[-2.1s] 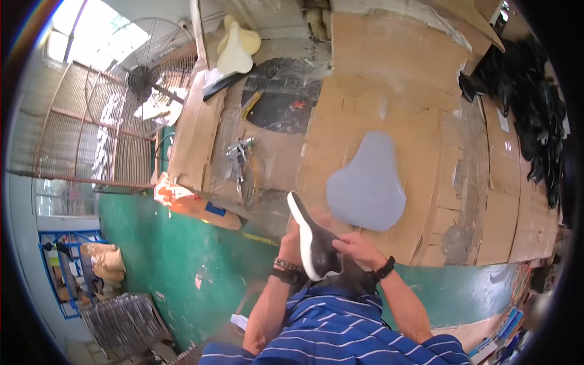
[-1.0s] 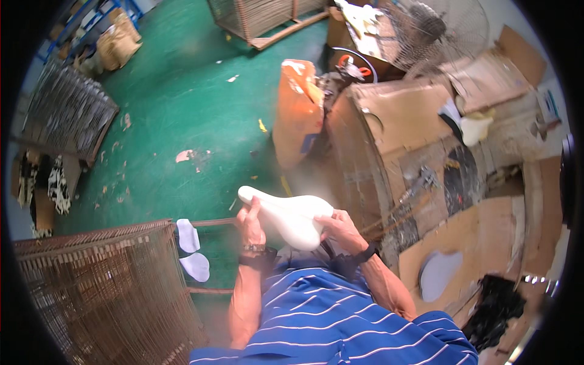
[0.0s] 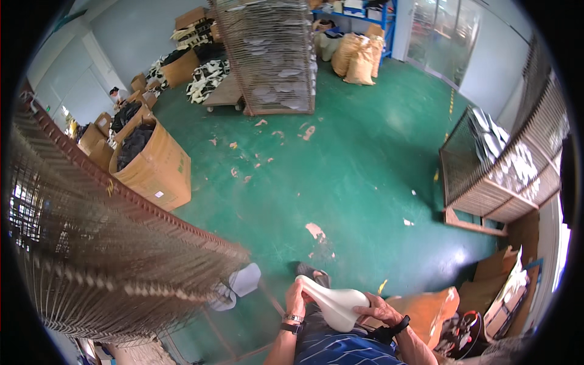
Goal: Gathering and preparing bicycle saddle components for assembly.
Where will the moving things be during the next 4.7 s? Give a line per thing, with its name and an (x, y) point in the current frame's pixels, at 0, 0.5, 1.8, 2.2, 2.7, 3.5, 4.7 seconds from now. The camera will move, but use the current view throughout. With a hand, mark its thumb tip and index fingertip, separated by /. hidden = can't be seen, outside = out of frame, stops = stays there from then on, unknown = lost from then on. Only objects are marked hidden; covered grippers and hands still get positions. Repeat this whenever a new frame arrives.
white foam bicycle saddle: (336, 304) (285, 210) hidden hidden hidden hidden hidden
left hand: (297, 281)/(305, 282) (255, 245)/(253, 244) (290, 268)/(290, 272) (342, 278)/(344, 274) (389, 231)/(388, 233) outside unknown
right hand: (355, 310)/(354, 302) (290, 207)/(299, 205) (180, 123)/(178, 129) (182, 81)/(176, 91) (225, 363)/outside outside unknown

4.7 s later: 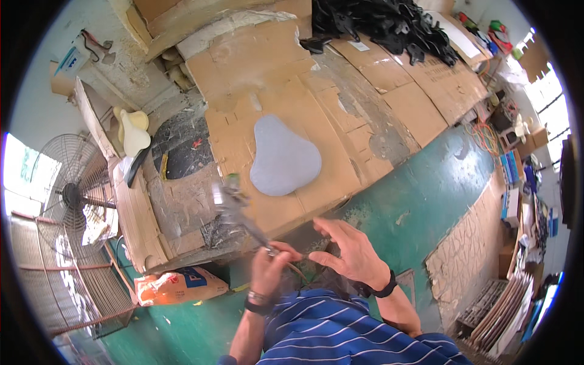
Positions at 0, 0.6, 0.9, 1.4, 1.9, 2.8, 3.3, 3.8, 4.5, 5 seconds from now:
metal spray gun: (235, 212) (425, 197) (398, 247) (380, 250) (380, 254) (374, 256) (370, 239) (380, 237) (394, 258) (401, 253)
left hand: (285, 254)/(287, 251) (339, 234)/(338, 220) (278, 212)/(281, 215) (271, 253)/(272, 256) (262, 273)/(264, 275) (264, 268)/(266, 269) (264, 274)/(266, 276) (266, 276)/(268, 279) (267, 270)/(269, 272) (270, 278)/(272, 278)
right hand: (315, 252)/(321, 226) (420, 217)/(419, 176) (403, 264)/(397, 222) (390, 273)/(378, 228) (392, 272)/(380, 230) (381, 275)/(372, 234) (373, 253)/(373, 216) (380, 254)/(381, 215) (394, 275)/(394, 236) (398, 271)/(398, 234)

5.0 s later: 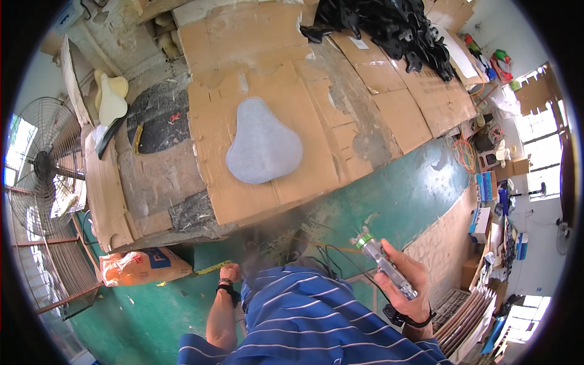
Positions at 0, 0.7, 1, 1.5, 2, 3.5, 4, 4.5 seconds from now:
metal spray gun: (385, 265) (393, 272) (383, 282) (389, 274) (375, 263) (386, 242) (395, 223) (375, 205)
gray saddle cover: (263, 144) (263, 144) (263, 144) (263, 144) (263, 144) (263, 144) (262, 143) (228, 131)
left hand: (236, 266)/(238, 266) (237, 258)/(238, 260) (234, 244)/(234, 244) (238, 175)/(230, 163) (238, 175)/(231, 163) (237, 184)/(231, 174) (249, 180)/(245, 177) (220, 146)/(220, 141)
right hand: (377, 280)/(383, 245) (386, 284)/(393, 251) (381, 291)/(385, 258) (380, 289)/(387, 252) (366, 276)/(375, 238) (386, 256)/(382, 218) (389, 239)/(393, 202) (367, 219)/(364, 188)

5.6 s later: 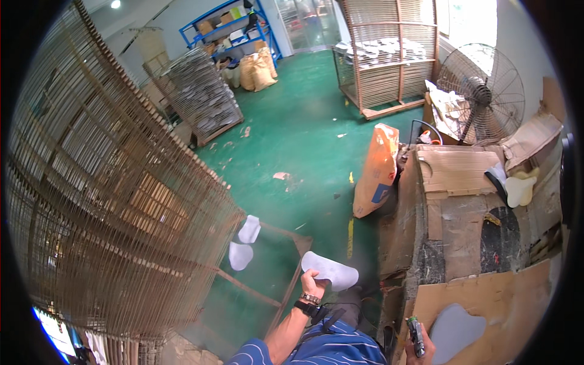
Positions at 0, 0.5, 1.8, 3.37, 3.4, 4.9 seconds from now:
metal spray gun: (416, 337) (391, 337) (332, 258) (298, 317) (299, 317) outside
gray saddle cover: (329, 272) (306, 281) (270, 255) (226, 276) (226, 276) hidden
left hand: (316, 271)/(317, 267) (292, 280)/(293, 274) (268, 262)/(270, 262) (278, 313)/(279, 313) (280, 313)/(281, 313) (358, 268)/(359, 268)
right hand: (415, 339)/(420, 324) (392, 346)/(397, 331) (328, 264)/(334, 251) (293, 323)/(302, 310) (295, 323)/(304, 311) outside

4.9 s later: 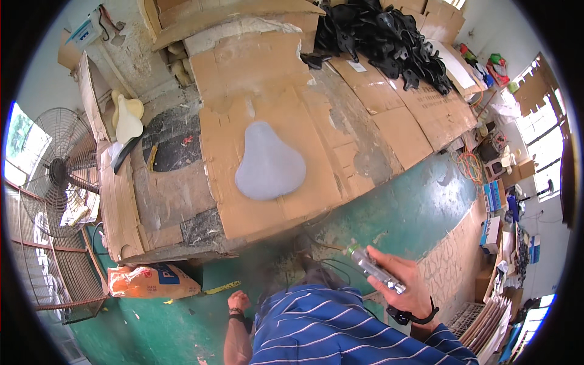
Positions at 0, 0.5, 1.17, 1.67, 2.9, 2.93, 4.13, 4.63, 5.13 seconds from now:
metal spray gun: (375, 269) (390, 249) (363, 237) (370, 236) (369, 257) (369, 254) (383, 246) (384, 229) (392, 222)
left hand: (242, 293)/(242, 291) (243, 293)/(243, 290) (243, 288)/(241, 285) (247, 292)/(245, 289) (245, 282)/(247, 282) (244, 282)/(247, 282) (244, 202)/(236, 196) (242, 199)/(235, 189) (245, 197)/(239, 190)
right hand: (372, 279)/(373, 245) (384, 261)/(388, 229) (359, 251)/(359, 214) (367, 249)/(367, 212) (367, 269)/(364, 234) (367, 268)/(364, 233) (380, 260)/(378, 227) (384, 244)/(380, 209) (397, 238)/(389, 203)

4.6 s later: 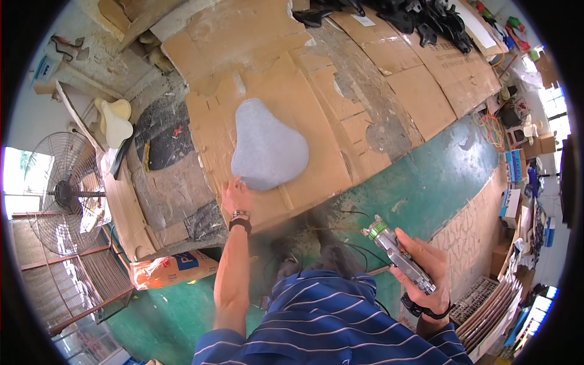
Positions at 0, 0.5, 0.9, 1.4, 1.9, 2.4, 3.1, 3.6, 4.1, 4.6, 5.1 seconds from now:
metal spray gun: (399, 256) (410, 242) (416, 242) (408, 215) (336, 261) outside (350, 364) (382, 342) (392, 339) (381, 327) (387, 287)
gray saddle cover: (267, 149) (268, 148) (265, 149) (264, 147) (247, 260) (324, 323) (380, 322) (388, 321) (382, 325) (382, 325) hidden
left hand: (245, 186)/(237, 177) (247, 185)/(240, 178) (242, 185)/(238, 183) (248, 182)/(243, 175) (249, 289)/(235, 272) (332, 331)/(331, 329) (389, 329)/(386, 327) (397, 329)/(396, 328) (386, 300)/(389, 298) (360, 301)/(360, 299) (307, 296)/(304, 293)
right hand: (397, 271)/(397, 233) (414, 260)/(410, 218) (421, 258)/(413, 217) (409, 232)/(401, 195) (347, 271)/(318, 252) outside (360, 363)/(343, 364) (388, 341)/(375, 341) (396, 339)/(386, 339) (394, 325)/(366, 329) (394, 293)/(380, 275)

